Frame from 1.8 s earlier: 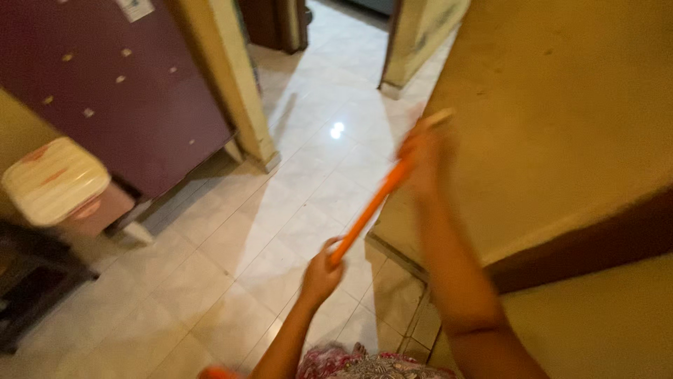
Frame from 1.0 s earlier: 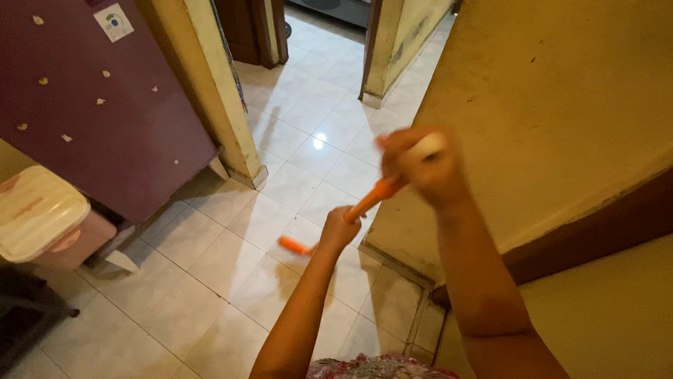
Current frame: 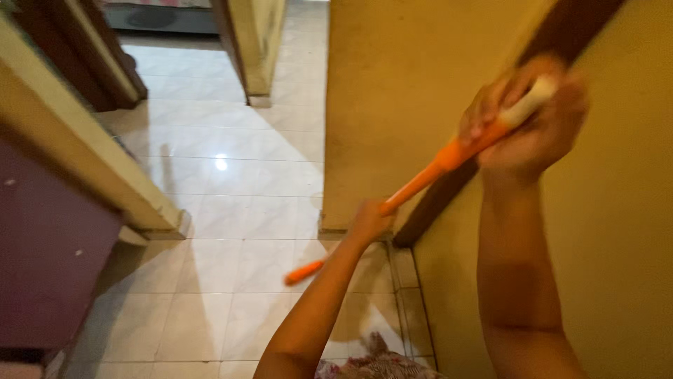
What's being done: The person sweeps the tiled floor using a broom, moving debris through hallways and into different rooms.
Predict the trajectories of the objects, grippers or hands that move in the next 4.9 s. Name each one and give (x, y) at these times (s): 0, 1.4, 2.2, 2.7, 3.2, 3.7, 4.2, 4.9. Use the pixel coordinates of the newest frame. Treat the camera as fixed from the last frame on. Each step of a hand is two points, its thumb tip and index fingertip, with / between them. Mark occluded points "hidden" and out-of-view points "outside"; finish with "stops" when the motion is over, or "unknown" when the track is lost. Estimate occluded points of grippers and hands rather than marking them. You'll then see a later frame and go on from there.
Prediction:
orange broom: (387, 207) (401, 209) (304, 257) (215, 313) (204, 214) (153, 290) (203, 174) (78, 259)
left hand: (395, 207)/(390, 209) (384, 207)/(387, 200) (311, 253)/(293, 228) (228, 312)/(224, 291) (229, 214)/(224, 200) (176, 305)/(174, 300) (234, 180)/(236, 174) (122, 271)/(134, 263)
right hand: (567, 84)/(511, 116) (481, 76)/(493, 109) (318, 99)/(343, 128) (174, 215)/(186, 231) (138, 201)/(173, 201) (126, 174)/(150, 186) (141, 148)/(153, 148) (49, 149)/(55, 159)

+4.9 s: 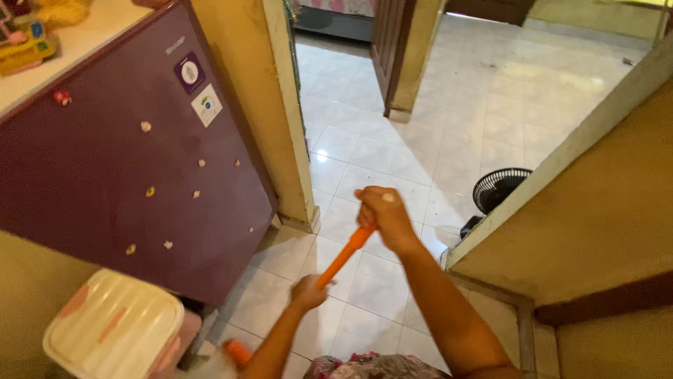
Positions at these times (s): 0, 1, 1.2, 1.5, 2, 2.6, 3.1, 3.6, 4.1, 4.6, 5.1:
orange broom: (323, 281) (321, 218) (364, 194) (418, 155) (403, 166) (435, 120) (407, 130) (412, 131) (426, 129) (453, 162) (469, 170)
left hand: (325, 288)/(333, 283) (318, 230)/(318, 225) (360, 210)/(370, 209) (415, 173)/(424, 172) (395, 188)/(401, 189) (424, 141)/(424, 134) (416, 149)/(415, 141) (417, 160)/(423, 161) (431, 148)/(436, 145) (460, 200)/(457, 198) (479, 209)/(482, 205)
right hand: (364, 189)/(366, 199) (378, 163)/(377, 180) (434, 130)/(430, 147) (473, 73)/(469, 86) (452, 55)/(447, 66) outside/(502, 9) (417, 70)/(428, 85) outside/(474, 16) (464, 89)/(466, 106) (511, 70)/(499, 91) (583, 123)/(566, 141)

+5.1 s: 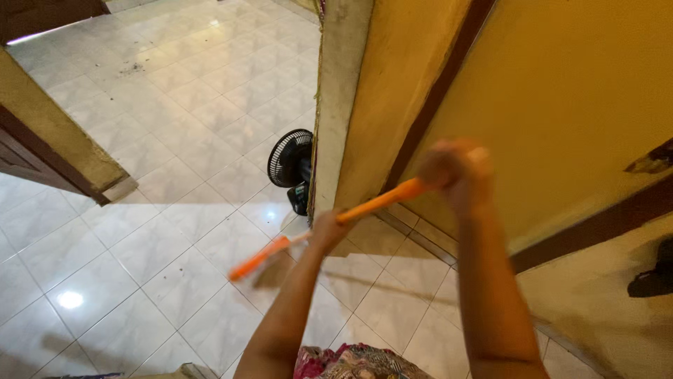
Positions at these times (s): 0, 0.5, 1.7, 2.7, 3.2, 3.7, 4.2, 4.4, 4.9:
orange broom: (343, 218) (355, 222) outside outside outside outside outside outside (666, 351)
left hand: (354, 220)/(348, 213) (357, 228)/(353, 221) outside outside outside outside outside (618, 377)/(616, 371) (591, 323)/(574, 316)
right hand: (448, 144)/(449, 165) (425, 174)/(426, 193) unknown

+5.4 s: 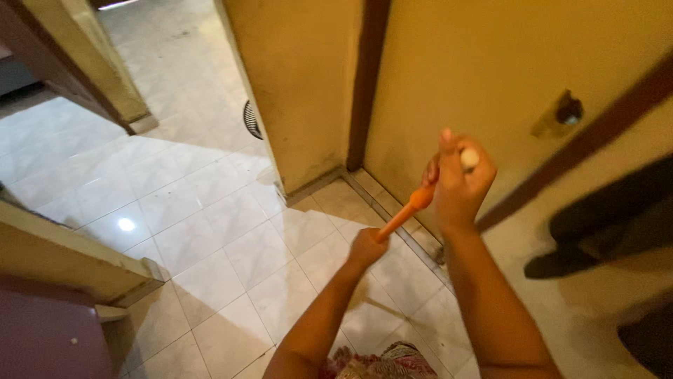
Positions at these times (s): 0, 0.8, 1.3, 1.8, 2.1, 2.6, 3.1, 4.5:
orange broom: (382, 235) (382, 129) (294, 125) (245, 153) (242, 156) (201, 138) (109, 264) (107, 142)
left hand: (389, 236)/(383, 241) (389, 149)/(391, 142) (303, 143)/(300, 136) (246, 163)/(229, 146) (243, 171)/(239, 165) (215, 151)/(209, 148) (140, 273)/(147, 260) (146, 158)/(155, 153)
right hand: (442, 133)/(439, 159) (447, 4)/(447, 17) (336, 35)/(340, 49) (195, 34)/(203, 47) (193, 64)/(225, 70) (176, 58)/(182, 65) (30, 168)/(62, 177) (20, 78)/(43, 86)

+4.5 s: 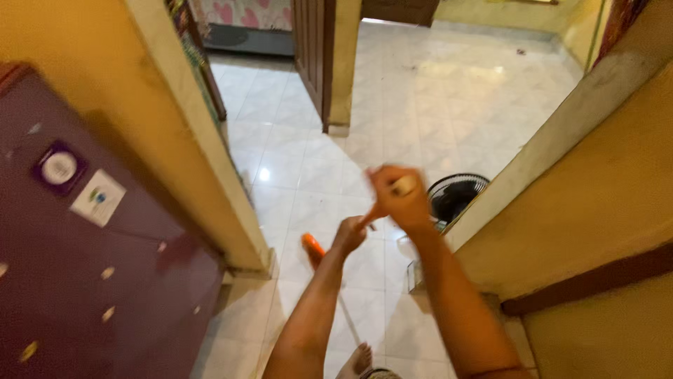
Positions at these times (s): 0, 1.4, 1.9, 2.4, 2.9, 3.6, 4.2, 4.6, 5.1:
orange broom: (361, 224) (423, 164) (404, 140) (437, 142) (433, 133) (421, 118) (353, 105) (364, 65) (355, 47)
left hand: (362, 228)/(373, 228) (423, 184)/(431, 184) (404, 157)/(412, 154) (441, 174)/(445, 175) (438, 153)/(439, 152) (426, 141)/(423, 141) (356, 131)/(356, 135) (367, 96)/(364, 97) (355, 70)/(359, 72)
right hand: (368, 173)/(381, 192) (489, 38)/(494, 61) (416, 90)/(425, 106) (503, 19)/(502, 39) (452, 87)/(456, 104) (449, 72)/(451, 89) (387, 19)/(389, 31) outside outside

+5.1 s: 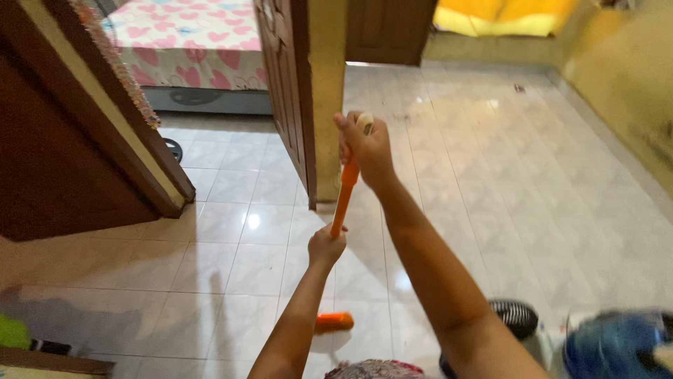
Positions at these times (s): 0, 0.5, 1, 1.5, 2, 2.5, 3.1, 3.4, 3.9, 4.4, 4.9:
orange broom: (335, 231) (286, 219) (215, 205) (78, 177) outside outside outside outside outside outside outside
left hand: (340, 229)/(346, 229) (297, 219)/(295, 224) (227, 203)/(233, 209) (92, 176)/(99, 185) (9, 156)/(16, 163) outside outside outside outside outside outside
right hand: (340, 114)/(348, 137) (258, 178)/(269, 187) (170, 174)/(187, 175) (11, 136)/(33, 141) outside outside outside outside outside outside outside

